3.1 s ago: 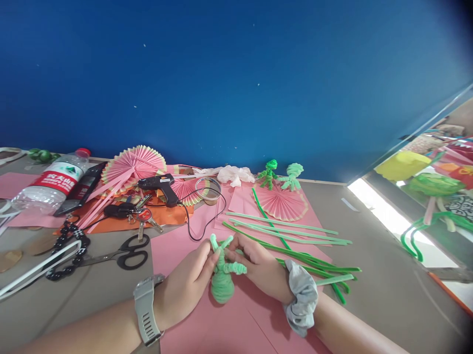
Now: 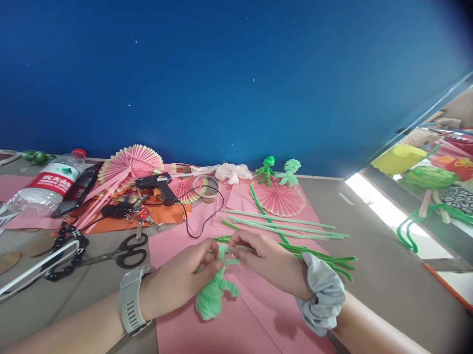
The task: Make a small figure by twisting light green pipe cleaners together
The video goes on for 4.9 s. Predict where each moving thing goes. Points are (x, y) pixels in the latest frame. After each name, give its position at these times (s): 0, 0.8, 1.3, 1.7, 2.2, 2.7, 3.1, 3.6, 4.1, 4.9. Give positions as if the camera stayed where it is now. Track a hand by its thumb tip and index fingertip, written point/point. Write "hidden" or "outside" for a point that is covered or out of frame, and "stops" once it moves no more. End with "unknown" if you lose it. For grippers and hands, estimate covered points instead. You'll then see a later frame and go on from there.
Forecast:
light green pipe cleaner figure: (212, 290) (217, 280) (217, 275) (213, 280) (212, 258) (219, 267) (211, 288) (212, 274) (209, 260) (216, 278)
light green pipe cleaner: hidden (231, 243) (238, 241) (236, 247) (237, 246) (238, 251) (304, 269) (302, 263) (299, 261) (231, 263)
left hand: (226, 257)/(226, 262) (222, 248)/(222, 254) (226, 251)/(237, 250) (218, 248)/(225, 256) (221, 253)/(221, 252) (220, 257)/(219, 262) (225, 256)/(222, 269) (220, 244)/(229, 246) (212, 233)/(215, 244) (221, 246)/(217, 255)
right hand: (234, 247)/(234, 254) (238, 245)/(224, 238) (240, 245)/(233, 243) (236, 251)/(228, 247) (232, 247)/(234, 254) (231, 249)/(236, 257) (234, 253)/(225, 254) (234, 258)/(219, 252) (239, 252)/(219, 245) (232, 261)/(235, 268)

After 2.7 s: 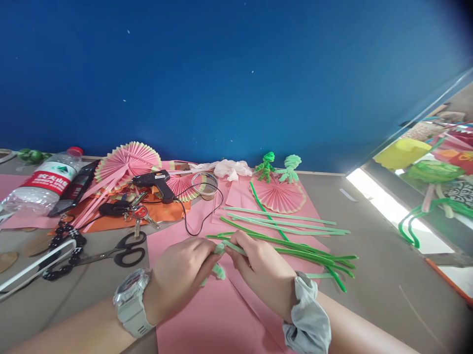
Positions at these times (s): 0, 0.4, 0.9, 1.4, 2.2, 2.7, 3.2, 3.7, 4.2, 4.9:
light green pipe cleaner figure: (217, 265) (209, 286) (210, 273) (207, 258) (215, 277) (218, 310) (218, 281) (219, 325) (222, 312) (218, 331)
light green pipe cleaner: (236, 249) (304, 266) (302, 261) (298, 259) (230, 261) (234, 270) (223, 256) (236, 280) (233, 271) (253, 283)
left hand: (218, 255)/(217, 260) (224, 254)/(221, 267) (218, 242)/(227, 243) (210, 231)/(213, 242) (219, 244)/(215, 253) (226, 274)/(219, 282) (217, 250)/(217, 257) (231, 291)/(226, 302) (231, 275)/(220, 282) (230, 306)/(225, 309)
right hand: (230, 246)/(235, 254) (233, 251)/(223, 252) (233, 256)/(217, 250) (237, 249)/(217, 243) (231, 259)/(234, 266) (239, 254)/(236, 260) (238, 262)/(237, 277) (236, 268)/(236, 274) (238, 258)/(238, 266) (246, 302)/(246, 310)

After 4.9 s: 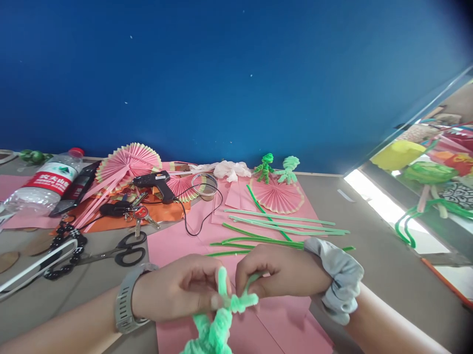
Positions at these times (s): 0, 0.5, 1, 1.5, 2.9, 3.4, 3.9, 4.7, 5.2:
light green pipe cleaner figure: (218, 326) (224, 302) (220, 318) (221, 272) (218, 321) (212, 294) (218, 322) (214, 295) (214, 298)
light green pipe cleaner: (251, 281) (305, 259) (235, 289) (227, 244) (292, 251) (232, 250) (302, 256) (231, 248) (229, 254)
left hand: (229, 302)/(224, 306) (229, 268)/(225, 274) (225, 301)/(219, 302) (218, 245)/(219, 250) (230, 298)/(221, 299) (211, 252)/(212, 256) (228, 301)/(220, 302) (214, 251)/(224, 259) (217, 251)/(220, 267)
right hand: (244, 299)/(244, 307) (241, 259)/(237, 268) (234, 282)/(242, 297) (237, 249)/(236, 263) (238, 270)/(238, 284) (237, 255)/(244, 269) (247, 272)/(241, 283) (241, 250)/(233, 255) (233, 253)/(237, 262)

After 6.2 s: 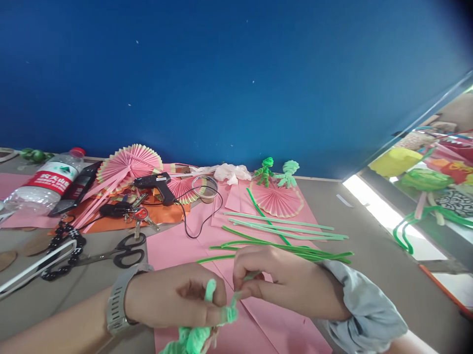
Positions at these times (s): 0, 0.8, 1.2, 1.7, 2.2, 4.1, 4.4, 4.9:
light green pipe cleaner figure: (200, 332) (204, 335) (211, 298) (221, 332) (211, 289) (222, 332) (215, 318) (223, 304)
light green pipe cleaner: (236, 297) (239, 301) (227, 256) (241, 312) (223, 251) (233, 293) (233, 283) (232, 266)
left hand: (227, 313)/(213, 320) (230, 314)/(217, 322) (223, 259)/(217, 274) (237, 334)/(225, 339) (224, 253)/(226, 269) unknown
right hand: (237, 293)/(243, 297) (235, 293)/(242, 296) (240, 262)/(237, 271) (238, 307)/(242, 308) (242, 262)/(223, 261) (240, 278)/(242, 290) (232, 277)/(230, 289) (240, 266)/(247, 275)

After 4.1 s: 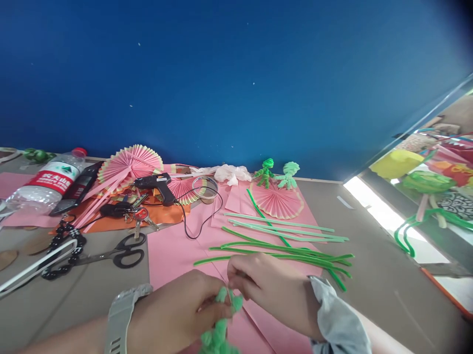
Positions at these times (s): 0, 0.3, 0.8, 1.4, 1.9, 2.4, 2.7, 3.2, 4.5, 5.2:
light green pipe cleaner figure: (220, 332) (213, 318) (221, 305) (226, 300) (236, 297) (264, 308) (256, 261) (238, 252) (226, 235) (239, 285)
light green pipe cleaner: (231, 294) (231, 284) (231, 266) (228, 274) hidden hidden hidden hidden hidden hidden
right hand: (239, 279)/(241, 291) (231, 277)/(228, 289) (238, 266)/(245, 276) (242, 272)/(237, 279) (234, 260)/(236, 270) (235, 265)/(237, 274) (243, 256)/(231, 263) (217, 243)/(218, 265) (198, 327)/(195, 331) (233, 249)/(231, 256)

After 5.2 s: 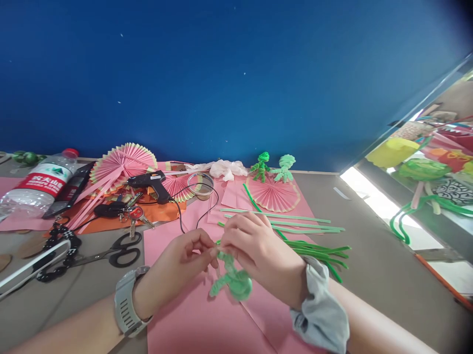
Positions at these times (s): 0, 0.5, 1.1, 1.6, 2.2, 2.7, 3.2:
light green pipe cleaner figure: (234, 279) (233, 317) (240, 242) (230, 249) (221, 266) (217, 263) (210, 266)
left hand: (219, 249)/(216, 256) (216, 259)/(205, 267) (205, 231)/(204, 243) (196, 231)/(195, 237) (216, 249)/(217, 244) (213, 243)/(212, 248) (208, 232)/(204, 244)
right hand: (227, 244)/(225, 252) (230, 257)/(236, 264) (219, 243)/(214, 269) (216, 247)/(206, 249) (227, 235)/(228, 242) (226, 250)/(214, 239) (226, 252)/(214, 246)

